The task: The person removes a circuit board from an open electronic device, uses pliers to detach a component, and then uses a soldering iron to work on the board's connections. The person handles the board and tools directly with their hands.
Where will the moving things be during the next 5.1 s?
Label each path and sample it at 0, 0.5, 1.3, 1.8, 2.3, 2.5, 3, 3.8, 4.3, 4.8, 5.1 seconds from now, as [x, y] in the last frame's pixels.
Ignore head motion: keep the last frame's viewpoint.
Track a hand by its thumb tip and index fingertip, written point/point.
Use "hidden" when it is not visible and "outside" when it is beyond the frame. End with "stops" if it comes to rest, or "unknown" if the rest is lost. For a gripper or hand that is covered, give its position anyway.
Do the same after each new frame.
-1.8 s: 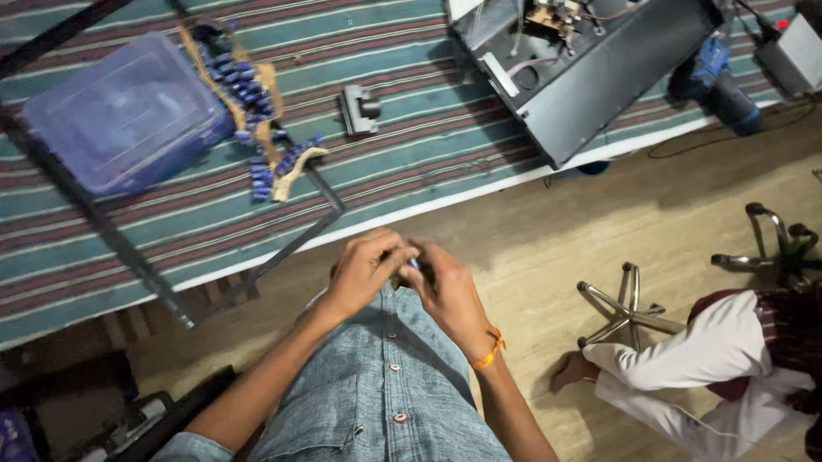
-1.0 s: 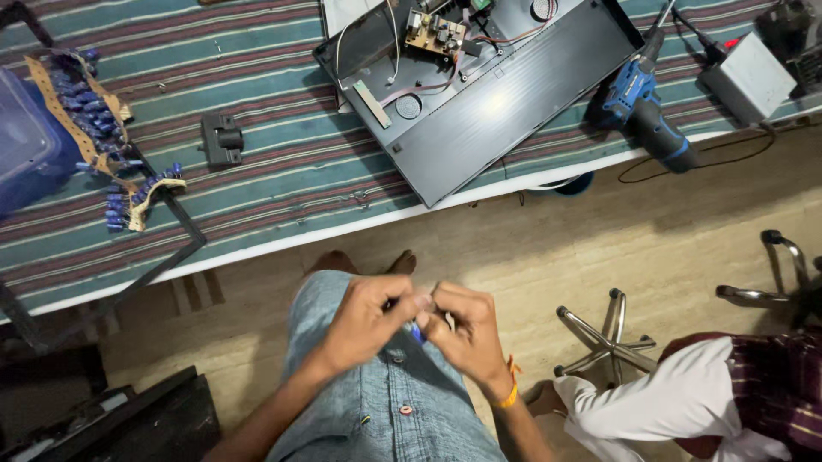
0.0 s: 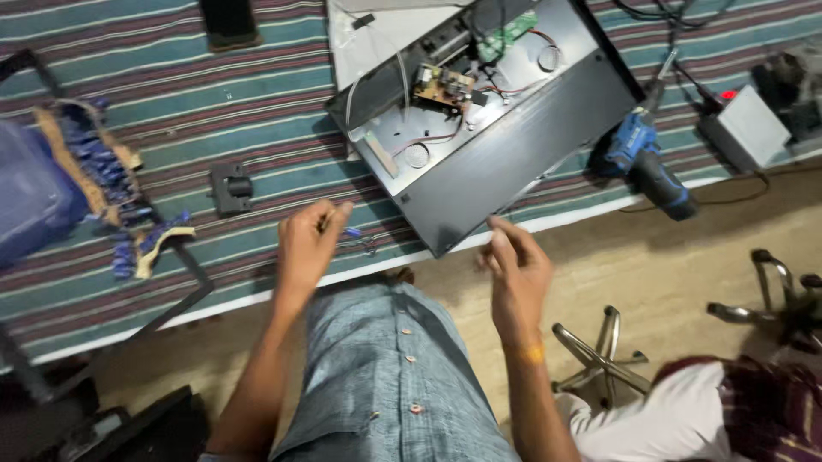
blue capacitor: [466, 282] [479, 199] [520, 127] [447, 78] [441, 71] [452, 59] [442, 64] [438, 75] [446, 66] [438, 73] [440, 70]
blue capacitor on paper tape piece: [349, 231] [332, 210] [302, 197] stops
tan circuit board: [446, 86] [446, 86] [461, 81] [457, 79] [459, 70] [461, 65] [455, 67] [451, 68] [454, 63] stops
left hand: [347, 206]/[331, 230] [341, 210]/[321, 195] [424, 91]/[446, 62] [433, 106]/[437, 69] [434, 99]/[436, 64] [435, 98]/[437, 57] [434, 96]/[433, 56] [435, 95]/[437, 53] stops
right hand: [497, 239]/[487, 231] [494, 202]/[476, 188] [520, 133]/[517, 120] [447, 83]/[446, 67] [441, 74]/[436, 65] [453, 60]/[449, 54] [450, 58]/[444, 56] [441, 78]/[438, 70] [446, 73]/[442, 59] [439, 77]/[435, 62] [442, 77]/[440, 52]

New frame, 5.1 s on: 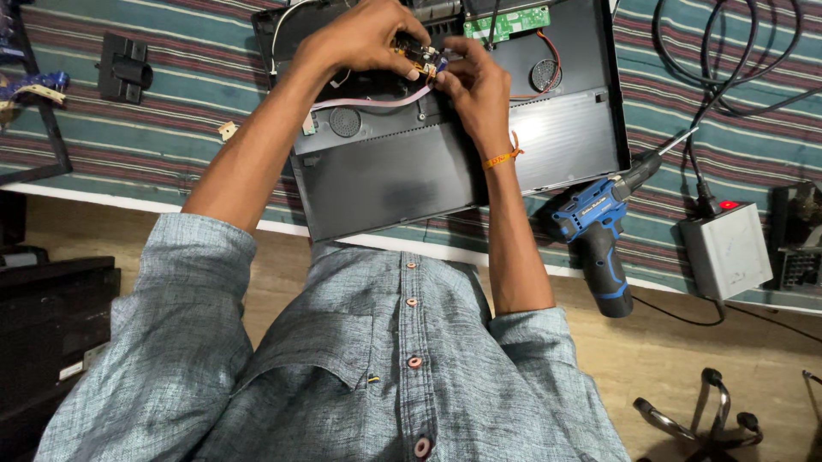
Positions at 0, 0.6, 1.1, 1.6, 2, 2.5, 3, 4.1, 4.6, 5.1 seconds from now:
tan circuit board: [419, 55] [419, 56] [416, 60] [400, 64] [393, 60] [390, 59] [398, 68] [406, 81] [398, 66] [398, 66]
left hand: [422, 81]/[436, 40] [420, 79]/[432, 37] [419, 82]/[432, 41] [394, 25]/[386, 0] [389, 109]/[383, 86] [399, 108]/[397, 96] [404, 106]/[394, 87] [399, 109]/[394, 75] [376, 97]/[370, 78] [196, 130]/[186, 118]
right hand: [442, 74]/[448, 44] [439, 73]/[447, 55] [440, 74]/[445, 57] [453, 72]/[452, 55] [415, 99]/[401, 80] [415, 97]/[409, 78] [451, 109]/[455, 96] [445, 107]/[451, 88] [464, 99]/[469, 85] [460, 122]/[462, 113]

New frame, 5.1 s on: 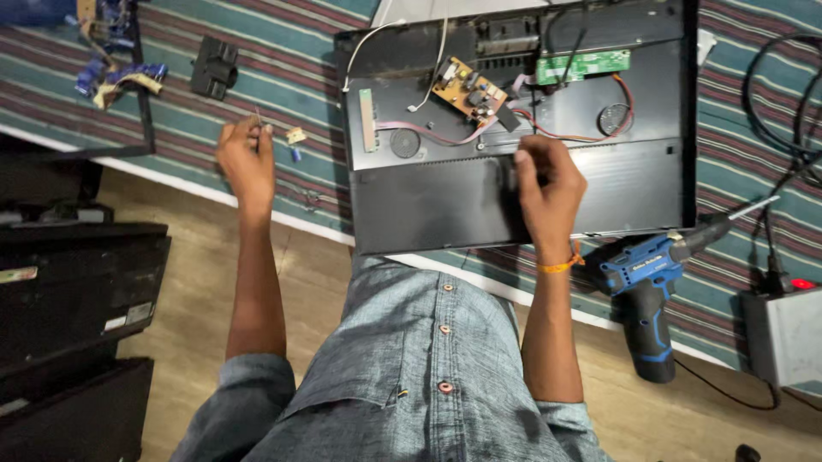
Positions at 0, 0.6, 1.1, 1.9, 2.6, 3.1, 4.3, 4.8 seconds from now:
tan circuit board: [469, 91] [472, 92] [463, 98] [455, 104] [474, 111] [476, 108] [491, 100] hidden
left hand: [267, 124]/[260, 112] [442, 137]/[441, 125] [467, 139]/[462, 115] [410, 91]/[406, 82] [429, 102]/[431, 84] [446, 113]/[465, 112] [412, 185]/[423, 179] [437, 320]/[443, 283]
right hand: [522, 152]/[525, 144] [511, 112]/[515, 94] [499, 110]/[498, 98] [484, 111]/[497, 99] [463, 150]/[511, 114] [463, 146]/[508, 115] [491, 311]/[500, 289] [485, 325]/[493, 317]

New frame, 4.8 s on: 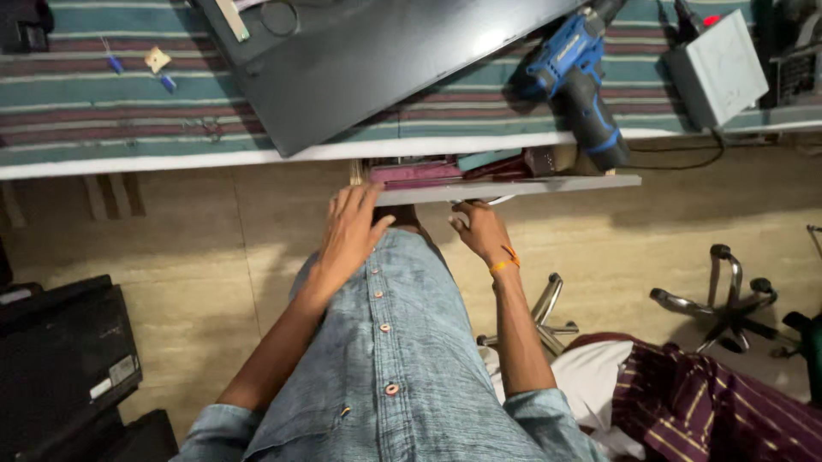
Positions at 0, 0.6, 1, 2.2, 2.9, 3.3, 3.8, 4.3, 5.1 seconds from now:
wooden drawer: [495, 177] [488, 206] [488, 208] [486, 212] [483, 207] [485, 204] [486, 204] [488, 211] [481, 183]
green-handled pliers: hidden hidden hidden [377, 240] [377, 240] [377, 240] [377, 240] [436, 236] [430, 184]
white magnifying glass: hidden hidden hidden [395, 189] [438, 193] [438, 197] [438, 197] [438, 197] hidden
left hand: [394, 219]/[383, 179] [380, 296]/[376, 263] [385, 304]/[386, 282] [385, 306]/[386, 284] [387, 304]/[389, 280] [390, 303]/[391, 278] [391, 303]/[390, 279] [388, 309]/[391, 284] [378, 204]/[397, 151]
right hand: [447, 213]/[452, 204] [434, 198]/[436, 191] [424, 192]/[424, 186] [383, 209]/[405, 185] [430, 195]/[449, 174] [401, 225]/[399, 191] [399, 228]/[405, 229] [453, 206]/[441, 210] [512, 171]/[506, 159]

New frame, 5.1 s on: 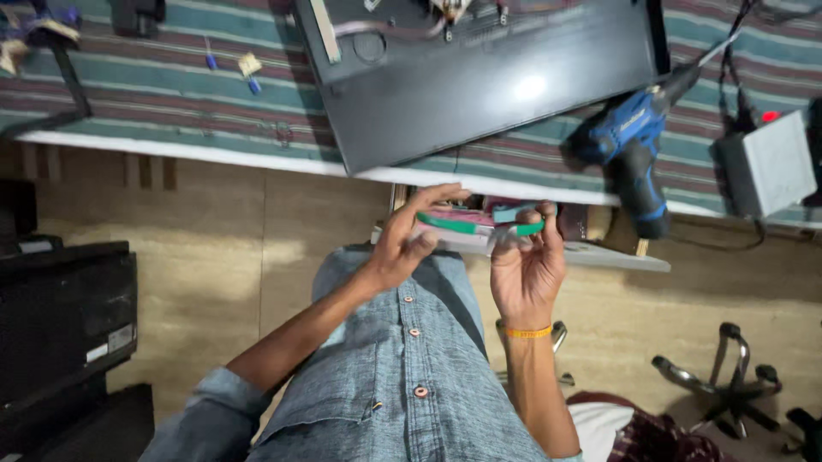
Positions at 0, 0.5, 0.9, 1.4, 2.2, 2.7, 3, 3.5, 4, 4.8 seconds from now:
tan circuit board: [450, 6] [450, 6] [450, 6] [450, 6] [429, 27] [430, 28] [430, 31] [431, 30] [411, 36] [415, 23]
green-handled pliers: [488, 230] [463, 96] [499, 76] [505, 96] [435, 25] [426, 30] [426, 27] [427, 30] [440, 47] [443, 55]
left hand: [426, 235]/[449, 186] [402, 84]/[428, 83] [467, 112]/[478, 114] [411, 21]/outside [407, 54]/[418, 28] [409, 57]/[416, 46] [412, 59]/[416, 45] [414, 63]/[417, 43] [380, 54]/[398, 45] [396, 20]/[408, 21]
right hand: [553, 223]/[549, 210] [505, 146]/[493, 136] [522, 110]/[503, 71] [487, 148]/[501, 102] [428, 91]/[450, 57] [419, 96]/[440, 61] [421, 91]/[440, 58] [422, 91]/[439, 59] [414, 91]/[437, 65] [417, 78]/[437, 54]

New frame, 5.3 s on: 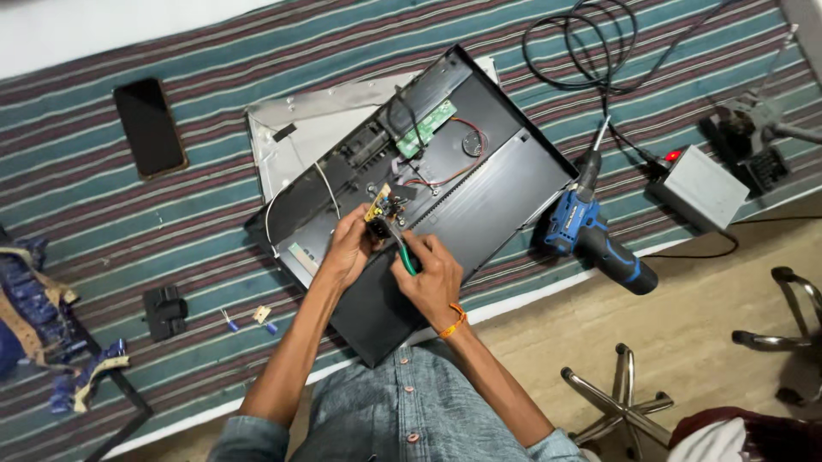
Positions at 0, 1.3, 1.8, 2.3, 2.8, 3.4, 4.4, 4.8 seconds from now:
tan circuit board: [383, 208] [371, 235] [373, 230] [375, 229] [378, 231] [377, 232] [370, 243] [370, 242]
green-handled pliers: [402, 249] [394, 261] [397, 262] [399, 266] [402, 267] [405, 267] [396, 272] [394, 274]
left hand: [362, 212]/[383, 205] [358, 247]/[369, 239] [358, 235]/[365, 244] [358, 253]/[367, 246] [364, 250]/[367, 247] [368, 251]/[369, 250] [354, 238]/[369, 259] [355, 238]/[366, 258]
right hand: [399, 255]/[404, 233] [399, 277]/[397, 247] [400, 275]/[398, 247] [402, 277]/[399, 252] [403, 275]/[402, 251] [402, 277]/[405, 249] [401, 286]/[395, 253] [395, 284]/[392, 255]

